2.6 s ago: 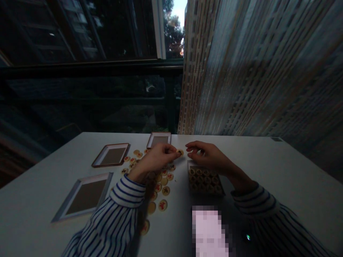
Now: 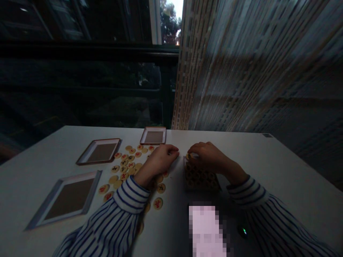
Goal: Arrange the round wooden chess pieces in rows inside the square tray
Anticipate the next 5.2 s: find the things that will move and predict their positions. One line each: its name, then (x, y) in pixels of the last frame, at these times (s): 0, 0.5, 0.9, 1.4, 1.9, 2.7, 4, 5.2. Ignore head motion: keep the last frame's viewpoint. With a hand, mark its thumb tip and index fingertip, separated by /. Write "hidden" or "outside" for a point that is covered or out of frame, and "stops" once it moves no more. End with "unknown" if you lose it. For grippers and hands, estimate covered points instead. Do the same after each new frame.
left hand: (179, 153)/(179, 152) (179, 154)/(179, 153) (180, 154)/(181, 155) (181, 158)/(180, 165) (181, 159)/(181, 163) stops

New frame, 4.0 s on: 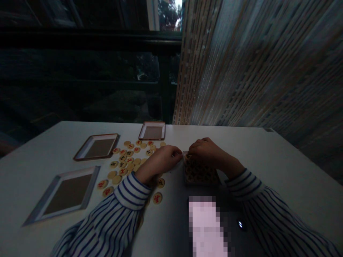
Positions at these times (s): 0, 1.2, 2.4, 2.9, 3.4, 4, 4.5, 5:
left hand: (182, 156)/(183, 160) (182, 156)/(183, 158) (179, 149)/(180, 150) (172, 138)/(172, 135) (166, 133)/(166, 131) (145, 135)/(148, 132) (141, 150)/(145, 148) (145, 154)/(149, 154)
right hand: (192, 156)/(190, 156) (191, 157)/(189, 156) (193, 148)/(192, 148) (193, 144)/(189, 141) (193, 142)/(189, 138) (177, 128)/(176, 125) (160, 137)/(162, 136) (160, 140)/(162, 140)

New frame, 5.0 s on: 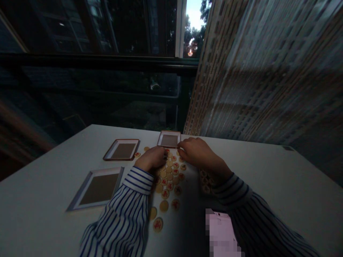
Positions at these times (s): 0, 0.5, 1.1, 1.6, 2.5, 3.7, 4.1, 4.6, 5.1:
round wooden chess piece with black character: hidden hidden hidden (167, 152) (176, 141) (185, 138) (189, 142) (196, 147) (200, 150)
left hand: (164, 160)/(167, 161) (165, 160)/(166, 162) (165, 161)/(167, 160) (168, 157)/(167, 155) (176, 145)/(176, 138) (184, 139)/(184, 136) (187, 142)/(187, 141) (195, 148)/(195, 144) (199, 151)/(199, 149)
right hand: (180, 149)/(181, 149) (180, 149)/(180, 148) (180, 149)/(180, 147) (181, 149)/(180, 146) (182, 142)/(180, 143) (188, 137)/(181, 136) (192, 140)/(183, 140) (200, 144)/(194, 145) (204, 153)/(198, 148)

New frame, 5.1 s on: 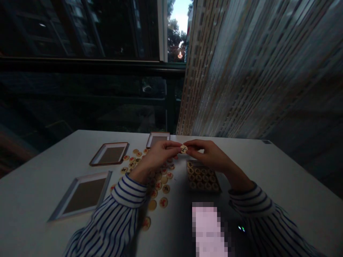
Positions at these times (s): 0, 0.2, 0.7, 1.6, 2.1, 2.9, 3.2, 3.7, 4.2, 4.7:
round wooden chess piece with black character: (184, 148) (186, 150) (188, 153) (189, 152) (189, 153) (199, 160) (199, 162) (198, 164) stops
left hand: (183, 149)/(183, 147) (184, 150)/(185, 149) (189, 152)/(187, 153) (187, 150)/(187, 150) (188, 152)/(187, 151) (187, 154)/(186, 153) (187, 155)/(187, 154) (187, 156)/(187, 158) stops
right hand: (187, 151)/(181, 147) (188, 154)/(183, 147) (190, 158)/(183, 151) (190, 156)/(186, 149) (191, 157)/(187, 150) (199, 162)/(198, 160) (201, 164)/(200, 163) stops

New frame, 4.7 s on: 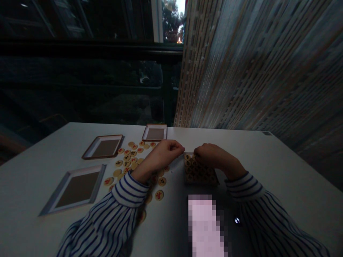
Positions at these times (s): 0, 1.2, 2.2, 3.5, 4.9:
left hand: (184, 149)/(184, 153) (185, 149)/(184, 153) (180, 144)/(179, 148) (144, 136)/(144, 137) (126, 157)/(126, 153)
right hand: (198, 155)/(199, 156) (198, 156)/(197, 157) (204, 150)/(199, 149) (191, 151)/(189, 149) (142, 150)/(145, 148)

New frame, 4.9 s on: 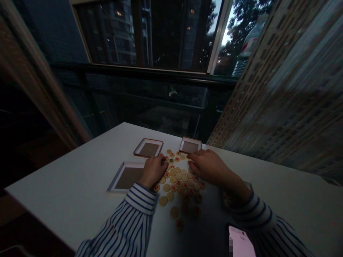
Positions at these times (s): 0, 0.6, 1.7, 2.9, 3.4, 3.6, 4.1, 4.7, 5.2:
round wooden chess piece with black character: hidden (167, 160) (176, 158) (184, 160) (184, 160) (186, 161) (197, 167) (214, 176) (224, 176)
left hand: (168, 163)/(166, 159) (168, 163)/(166, 160) (178, 160)/(174, 153) (182, 160)/(181, 157) (181, 159)/(181, 157) (183, 161)/(183, 158) (193, 168)/(191, 164) (211, 177)/(209, 172) (222, 176)/(218, 170)
right hand: (191, 161)/(190, 160) (191, 162)/(191, 162) (189, 161)/(185, 160) (189, 160)/(183, 159) (188, 164)/(181, 158) (190, 165)/(183, 159) (199, 173)/(195, 164) (219, 176)/(211, 174) (232, 179)/(222, 172)

